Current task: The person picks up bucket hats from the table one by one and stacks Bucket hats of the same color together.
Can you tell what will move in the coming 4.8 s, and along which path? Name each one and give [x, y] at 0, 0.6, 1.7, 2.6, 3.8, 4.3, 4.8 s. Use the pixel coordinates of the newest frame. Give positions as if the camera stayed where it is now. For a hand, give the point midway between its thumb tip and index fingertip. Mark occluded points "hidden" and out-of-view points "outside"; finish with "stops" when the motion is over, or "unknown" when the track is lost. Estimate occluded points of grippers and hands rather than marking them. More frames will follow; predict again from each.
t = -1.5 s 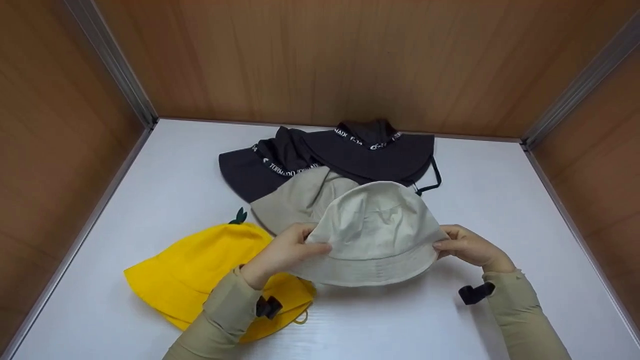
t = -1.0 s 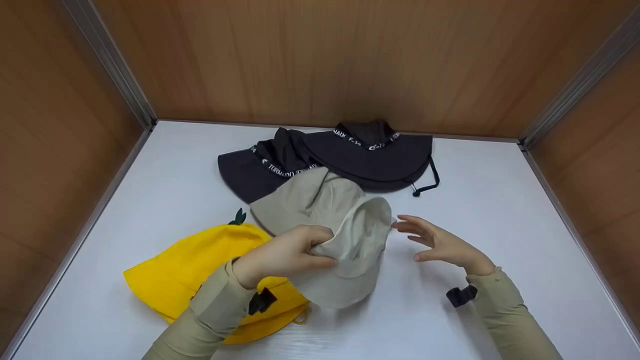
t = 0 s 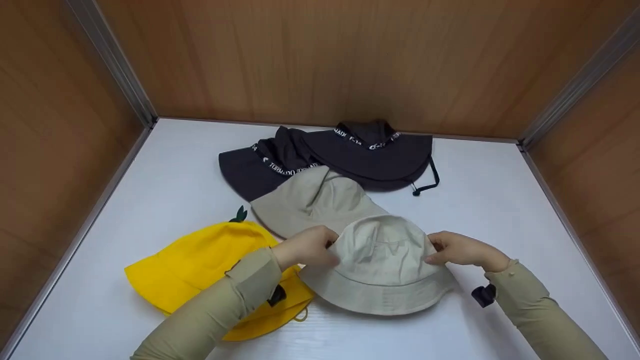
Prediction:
beige bucket hat: [382, 265] [391, 276] [396, 282] [394, 283] [387, 280] stops
left hand: [332, 259] [339, 263] [341, 271] [357, 261] [315, 240] stops
right hand: [417, 258] [421, 264] [430, 273] [417, 269] [409, 253] [395, 213] [367, 201]

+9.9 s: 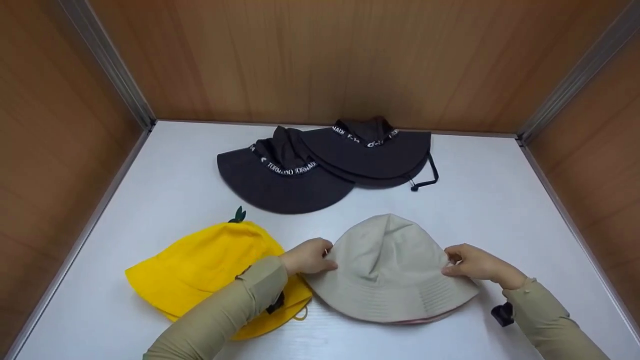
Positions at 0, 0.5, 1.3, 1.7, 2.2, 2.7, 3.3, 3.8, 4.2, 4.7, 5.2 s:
left hand: [330, 261] [333, 259] [338, 269] [334, 271] [333, 268] [342, 246] [325, 241] stops
right hand: [436, 271] [437, 267] [446, 274] [444, 273] [444, 269] [419, 276] [411, 276] [417, 188] [422, 160] [417, 170] [409, 176]

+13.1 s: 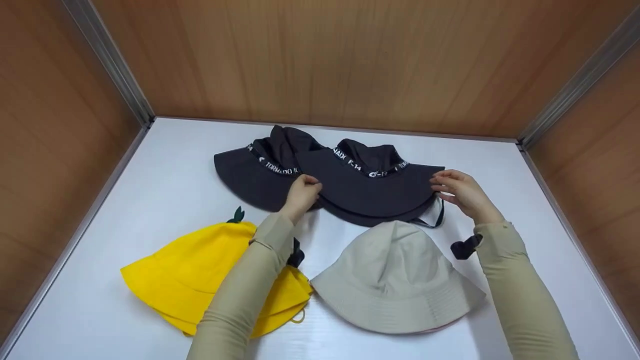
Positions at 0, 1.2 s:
left hand: [315, 185] [300, 210]
right hand: [429, 178] [391, 263]

